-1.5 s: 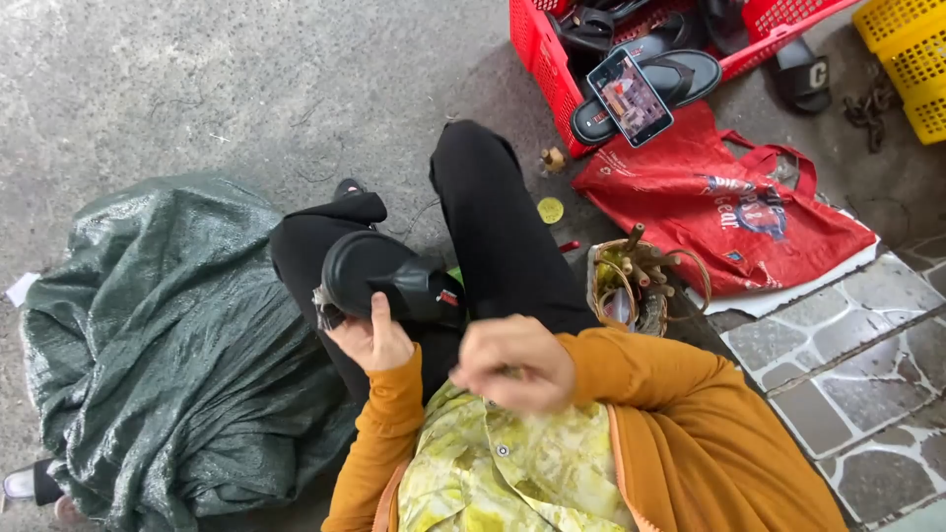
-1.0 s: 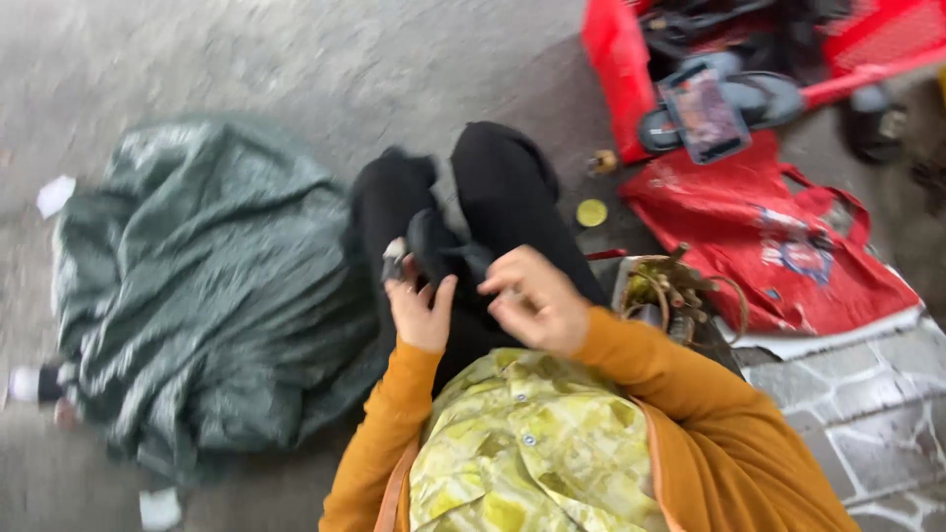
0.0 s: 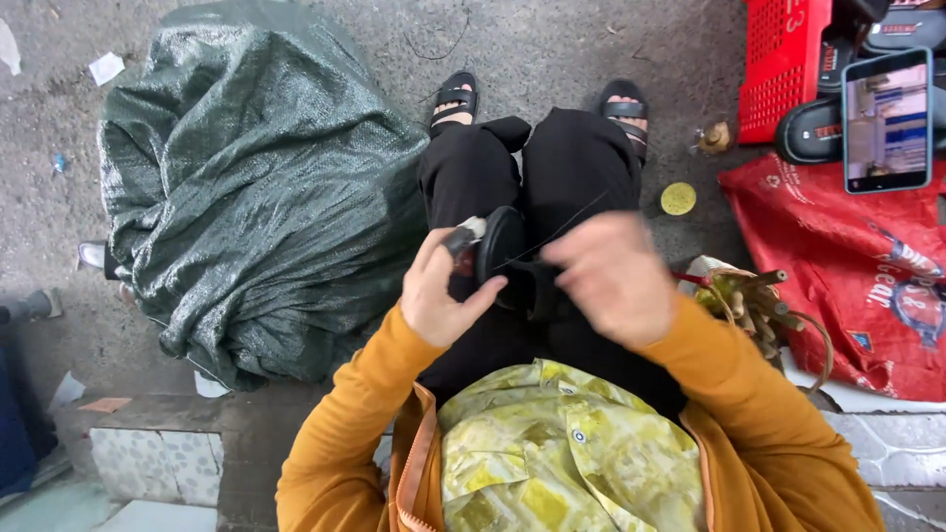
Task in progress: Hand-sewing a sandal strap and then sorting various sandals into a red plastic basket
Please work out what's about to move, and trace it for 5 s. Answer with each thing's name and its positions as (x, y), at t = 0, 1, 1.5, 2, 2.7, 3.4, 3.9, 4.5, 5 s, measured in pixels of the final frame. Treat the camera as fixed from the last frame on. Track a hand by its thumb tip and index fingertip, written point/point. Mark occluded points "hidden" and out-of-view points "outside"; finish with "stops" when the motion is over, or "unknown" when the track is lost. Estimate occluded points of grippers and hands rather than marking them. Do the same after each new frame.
black sandal: (510, 262) (490, 273) (486, 266) (495, 254) (510, 232) (510, 232) (510, 232) (530, 227) (530, 232)
wooden-handled sewing awl: hidden hidden (498, 280) (496, 271) (537, 294) (550, 266) (636, 254) (538, 279) (540, 267)
black thread: (569, 225) (570, 241) (536, 228) (564, 217) (571, 206) hidden hidden hidden hidden
left hand: (510, 277)/(481, 229) (501, 315)/(488, 260) (457, 312)/(479, 293) (461, 281)/(440, 237) (505, 296)/(496, 296) (499, 282)/(485, 305) (512, 296)/(471, 295) (485, 250)/(497, 287) (411, 172)/(388, 162)
right hand: (573, 273)/(568, 276) (529, 310)/(477, 284) (515, 299)/(508, 273) (512, 285)/(499, 261) (565, 297)/(534, 286) (545, 274)/(530, 262) (646, 250)/(615, 227) (542, 274)/(532, 274) (557, 279)/(538, 251)

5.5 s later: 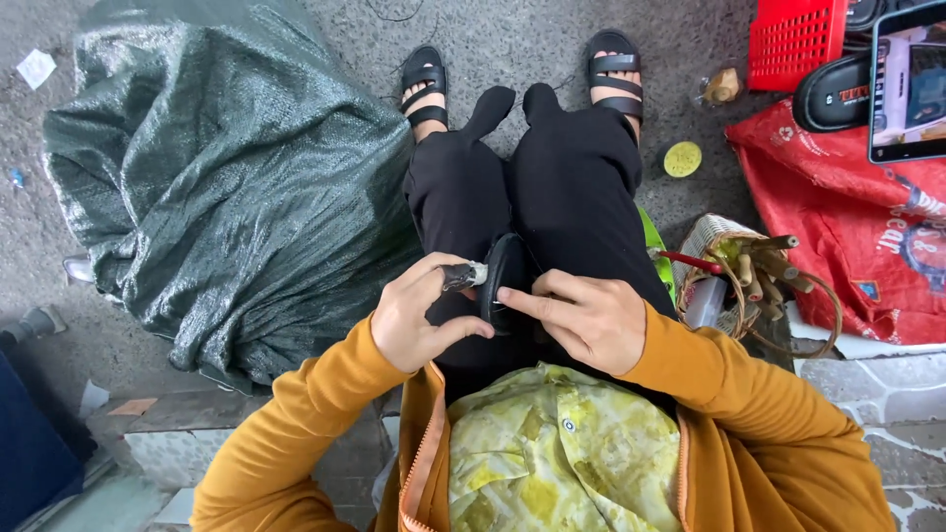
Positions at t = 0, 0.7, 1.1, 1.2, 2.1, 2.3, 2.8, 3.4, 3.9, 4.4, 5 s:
black sandal: (506, 281) (507, 288) (523, 283) (526, 281) (502, 290) (512, 278) (509, 275) (514, 278) (517, 281) (502, 287) (527, 288)
wooden-handled sewing awl: (517, 308) (503, 306) (516, 305) (525, 304) (690, 293) (551, 299) hidden hidden (509, 293) (484, 303) (544, 321)
left hand: (497, 329)/(480, 286) (477, 337)/(491, 323) (491, 339)/(484, 290) (491, 339)/(485, 296) (480, 349)/(466, 363) (511, 315)/(450, 301) (484, 313)/(472, 352) (500, 315)/(487, 283) (514, 317)/(471, 275) (459, 334)/(443, 274) (483, 324)/(481, 290)
right hand: (547, 304)/(495, 293) (520, 313)/(505, 292) (544, 314)/(518, 291) (563, 308)/(523, 293) (717, 261)/(714, 245) (534, 315)/(529, 274) (546, 305)/(521, 300) (560, 293)/(512, 287) (530, 308)/(526, 299) (506, 325)/(504, 296) (583, 324)/(538, 288)

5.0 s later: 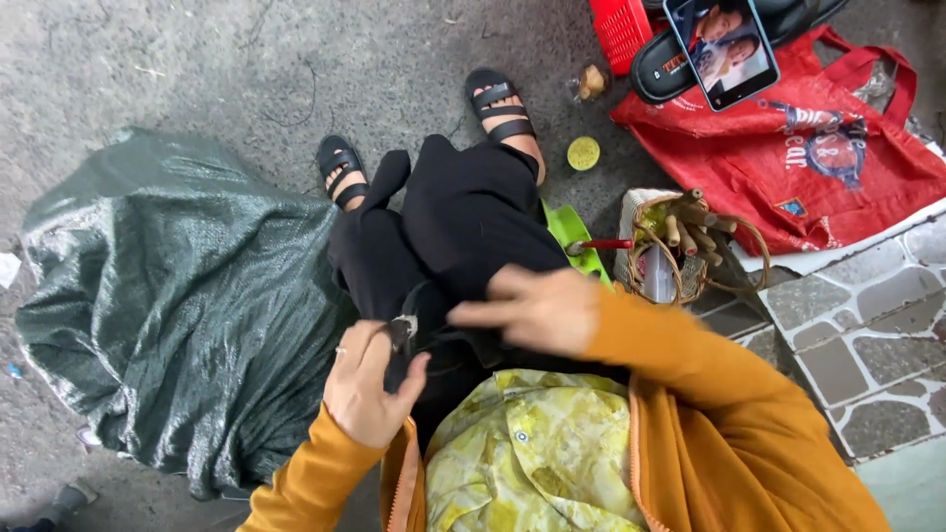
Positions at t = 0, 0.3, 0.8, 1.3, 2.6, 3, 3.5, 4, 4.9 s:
wooden-handled sewing awl: (465, 341) (494, 341) (482, 340) (501, 325) (533, 313) (502, 319) (487, 319) (487, 327) (624, 201)
left hand: (420, 360)/(406, 331) (416, 368)/(415, 371) (440, 379)/(426, 376) (426, 383)/(405, 316) (402, 374)/(366, 352) (437, 364)/(418, 341) (453, 342)/(425, 357) (430, 356)/(421, 347) (423, 352)/(386, 300)
right hand: (514, 331)/(459, 312) (473, 378)/(448, 326) (462, 360)/(463, 358) (472, 344)/(459, 325) (494, 328)/(484, 293) (479, 330)/(469, 319) (463, 325)/(460, 321) (474, 340)/(471, 339) (646, 159)/(631, 113)

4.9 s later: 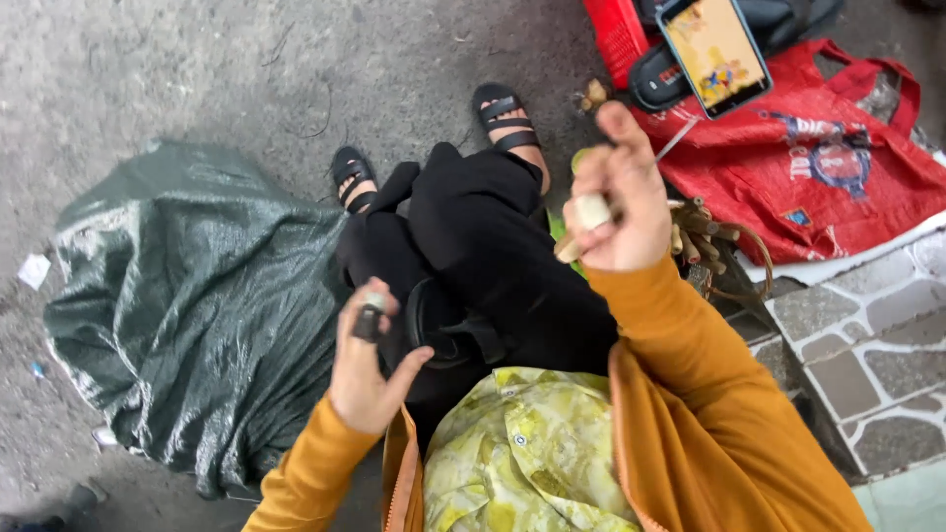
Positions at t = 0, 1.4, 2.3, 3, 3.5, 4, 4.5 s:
black sandal: (439, 325) (426, 332) (411, 333) (433, 331) (416, 346) (406, 367) (400, 371)
wooden-handled sewing awl: (609, 199) (502, 309) (435, 349) (445, 371) (437, 381) (430, 390) (421, 402)
left hand: (427, 351)/(392, 299) (428, 354)/(412, 300) (449, 383)/(412, 344) (454, 383)/(420, 338) (457, 391)/(423, 348) (440, 431)/(415, 430) (435, 415)/(403, 387)
right hand: (626, 160)/(611, 118) (495, 317)/(475, 300) (450, 353)/(431, 343) (473, 365)/(437, 364) (476, 370)/(416, 382) (451, 390)/(424, 384) (449, 397)/(428, 388)

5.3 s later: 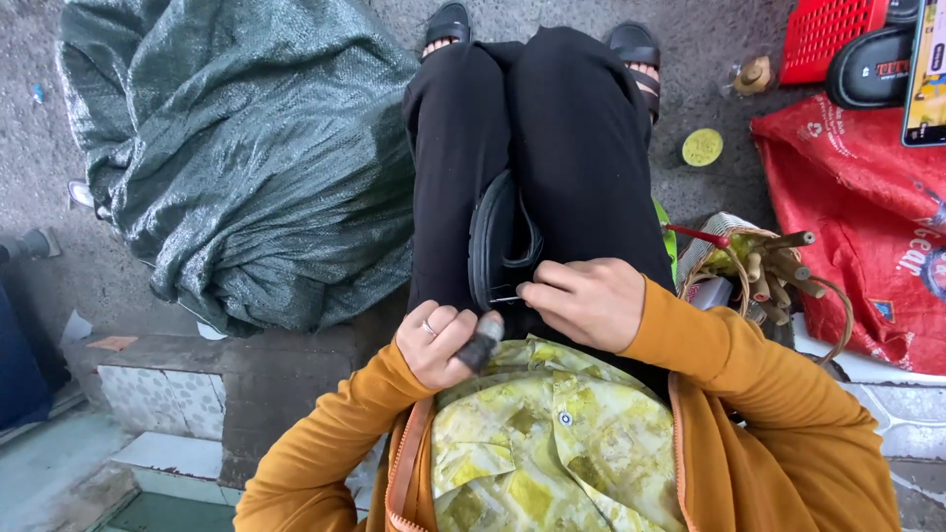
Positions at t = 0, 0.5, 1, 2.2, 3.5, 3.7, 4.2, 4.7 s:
black sandal: (500, 239) (500, 239) (500, 239) (500, 239) (508, 242) (509, 240) (511, 243) (520, 244)
wooden-handled sewing awl: (520, 299) (519, 292) (572, 295) (548, 304) (484, 296) (493, 288) (492, 295) (529, 306)
left hand: (496, 315)/(481, 335) (501, 312)/(482, 335) (489, 322)/(476, 335) (492, 326)/(452, 309) (510, 324)/(481, 270) (489, 339)/(464, 322) (471, 325)/(455, 288) (503, 328)/(487, 341)
right hand: (538, 298)/(531, 295) (537, 290)/(522, 289) (600, 304)/(578, 298) (522, 310)/(523, 319) (518, 297)/(476, 273) (519, 306)/(503, 274) (532, 302)/(499, 282) (554, 313)/(530, 299)

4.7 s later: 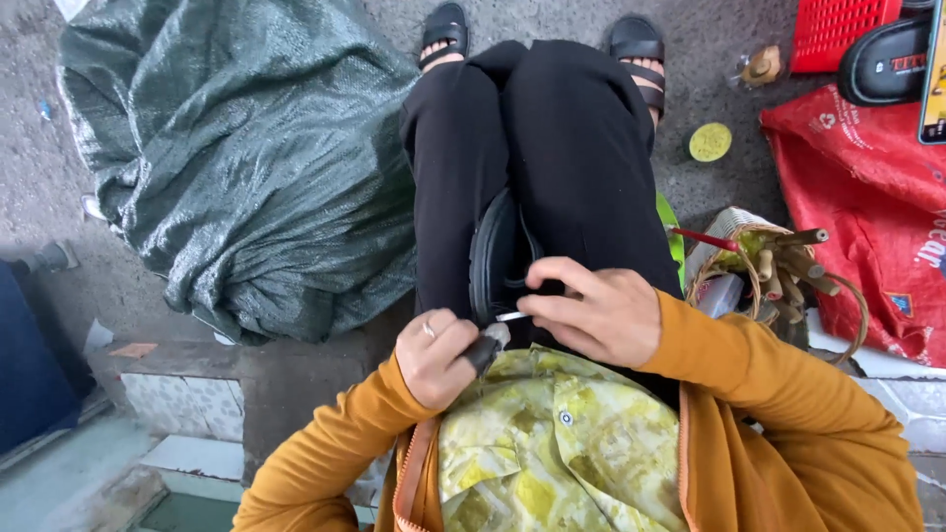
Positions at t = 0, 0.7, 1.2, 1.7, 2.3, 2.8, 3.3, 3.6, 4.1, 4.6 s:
wooden-handled sewing awl: (520, 315) (737, 222) (851, 174) (829, 182) (601, 294) (531, 306) (538, 298) (529, 305) (601, 347) (577, 324)
black thread: hidden hidden (535, 298) (531, 299) (494, 308) (459, 317) (484, 313) (500, 311) (527, 308) hidden
left hand: (492, 340)/(478, 352) (497, 317)/(484, 311) (494, 324)/(466, 313) (487, 316)/(470, 305) (490, 317)/(478, 323) (502, 339)/(480, 347) (495, 328)/(471, 292) (501, 339)/(486, 339) (493, 334)/(485, 350) (386, 324)/(435, 339)
right hand: (546, 321)/(521, 308) (608, 265)/(600, 257) (842, 161)/(932, 114) (810, 164)/(880, 119) (567, 297)/(567, 261) (544, 301)/(527, 294) (554, 308)/(527, 281) (545, 306)/(527, 290) (583, 322)/(574, 315) (551, 319)/(533, 325)

